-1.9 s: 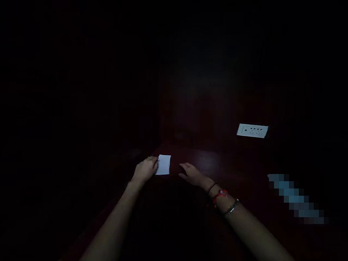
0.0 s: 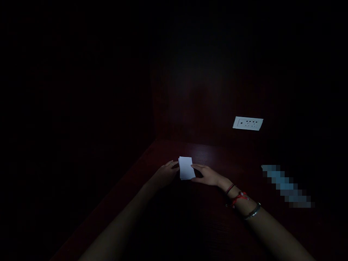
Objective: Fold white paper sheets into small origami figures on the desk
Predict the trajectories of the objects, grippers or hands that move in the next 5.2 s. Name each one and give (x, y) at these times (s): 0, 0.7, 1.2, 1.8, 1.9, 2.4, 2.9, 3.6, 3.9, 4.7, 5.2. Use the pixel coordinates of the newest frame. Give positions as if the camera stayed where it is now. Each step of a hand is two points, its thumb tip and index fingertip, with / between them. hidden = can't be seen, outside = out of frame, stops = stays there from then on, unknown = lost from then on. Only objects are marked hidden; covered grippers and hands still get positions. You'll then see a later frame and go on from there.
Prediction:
stack of white paper sheets: (186, 168) (211, 172) (205, 165) (195, 160) (194, 160) (201, 161) (202, 158) (206, 160) stops
single white origami sheet: hidden hidden hidden hidden hidden hidden (205, 168) (224, 184) (231, 198) (234, 203) (235, 201)
left hand: (177, 173)/(183, 167) (203, 178)/(208, 172) (201, 175)/(201, 166) (191, 169)/(192, 162) (191, 169)/(192, 161) (198, 172)/(198, 162) (199, 171)/(198, 159) (208, 176)/(211, 168) (221, 196)/(223, 187) (226, 201)/(221, 185) (225, 198)/(225, 184)
right hand: (193, 181)/(190, 165) (221, 188)/(217, 171) (212, 177)/(210, 165) (202, 171)/(200, 162) (202, 171)/(200, 162) (208, 172)/(205, 164) (212, 167)/(207, 167) (245, 194)/(237, 192) (246, 208)/(239, 207) (244, 183)/(238, 176) (244, 183)/(239, 175)

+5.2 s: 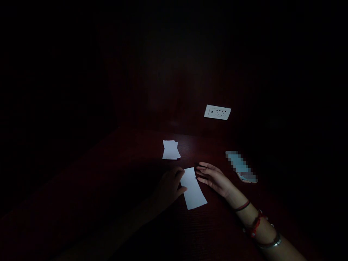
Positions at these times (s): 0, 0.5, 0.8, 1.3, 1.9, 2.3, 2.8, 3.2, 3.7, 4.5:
single white origami sheet: (193, 188) (192, 188) (192, 191) (192, 193) (192, 196) (192, 199) stops
left hand: (185, 187)/(186, 173) (184, 187)/(182, 171) (184, 187)/(178, 171) (183, 190)/(178, 171) (181, 191)/(181, 173) (176, 183)/(178, 178) (175, 187)/(183, 183) (176, 189)/(182, 185) (176, 188)/(181, 183) (172, 188)/(181, 182)
right hand: (203, 170)/(200, 163) (195, 178)/(192, 172) (197, 180)/(189, 176) (195, 185)/(187, 184) (192, 191)/(185, 188) (193, 195)/(185, 192) (193, 196)/(185, 193) stops

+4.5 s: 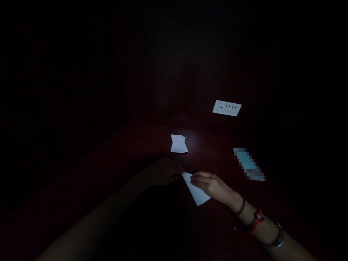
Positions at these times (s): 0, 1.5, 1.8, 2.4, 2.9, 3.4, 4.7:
single white origami sheet: (197, 191) (197, 191) (198, 190) (198, 189) (197, 189) (196, 190) (196, 182)
left hand: (179, 177)/(187, 172) (171, 179)/(186, 173) (170, 181)/(187, 173) (170, 182)/(187, 174) (171, 181)/(186, 173) (184, 175)/(183, 176) (185, 166)/(186, 168)
right hand: (197, 187)/(190, 184) (197, 187)/(188, 185) (203, 180)/(188, 177) (199, 180)/(186, 177) (205, 182)/(193, 182) (207, 178)/(198, 178) (210, 173)/(211, 176)

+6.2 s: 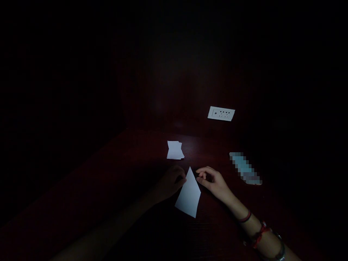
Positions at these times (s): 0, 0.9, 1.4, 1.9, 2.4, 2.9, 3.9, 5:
single white origami sheet: (189, 195) (186, 205) (184, 208) (183, 208) (181, 207) (179, 206) (179, 207) (180, 210)
left hand: (186, 179)/(185, 182) (184, 191)/(183, 185) (184, 190)/(183, 188) (184, 191)/(187, 191) (185, 191)/(187, 193) (184, 191)/(186, 193) (184, 196)/(190, 195) (175, 197)/(187, 196)
right hand: (199, 179)/(197, 174) (198, 183)/(197, 185) (198, 197)/(196, 201) (199, 202)/(197, 207) (199, 205)/(195, 209) (198, 203)/(189, 203) (196, 206)/(190, 204) (200, 204)/(189, 205)

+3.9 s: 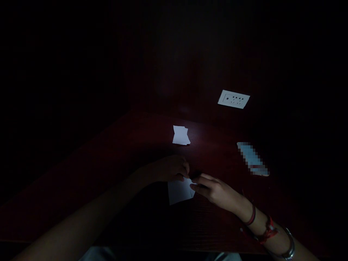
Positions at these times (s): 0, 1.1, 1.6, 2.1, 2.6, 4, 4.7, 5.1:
single white origami sheet: (181, 191) (181, 194) (181, 194) (180, 193) (181, 194) (181, 181) (194, 157) (189, 174)
left hand: (186, 181)/(192, 181) (177, 181)/(189, 182) (177, 180)/(189, 182) (175, 179)/(187, 180) (185, 183)/(189, 181) (185, 168)/(185, 171) (176, 154)/(179, 147) (182, 172)/(188, 165)
right hand: (198, 192)/(191, 190) (202, 191)/(191, 190) (199, 190)/(188, 187) (203, 194)/(194, 193) (194, 187)/(191, 179) (206, 171)/(205, 173) (205, 166)/(203, 168) (205, 170)/(204, 164)

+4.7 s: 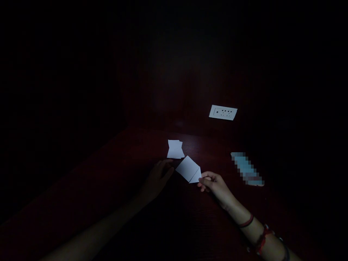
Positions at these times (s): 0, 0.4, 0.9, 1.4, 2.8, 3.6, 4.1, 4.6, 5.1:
single white origami sheet: (189, 170) (185, 188) (188, 187) (189, 192) (187, 200) (187, 200) (188, 198) stops
left hand: (171, 168)/(174, 161) (178, 187)/(184, 179) (183, 188)/(186, 176) (177, 190)/(182, 185) (184, 202)/(184, 190) (181, 203)/(186, 192) (179, 200)/(184, 195) stops
right hand: (200, 179)/(199, 181) (201, 182)/(199, 177) (195, 182)/(193, 173) (197, 186)/(190, 185) (196, 202)/(187, 197) (192, 203)/(184, 199) (204, 201)/(194, 194) (201, 205)/(190, 197) (203, 204)/(193, 194)

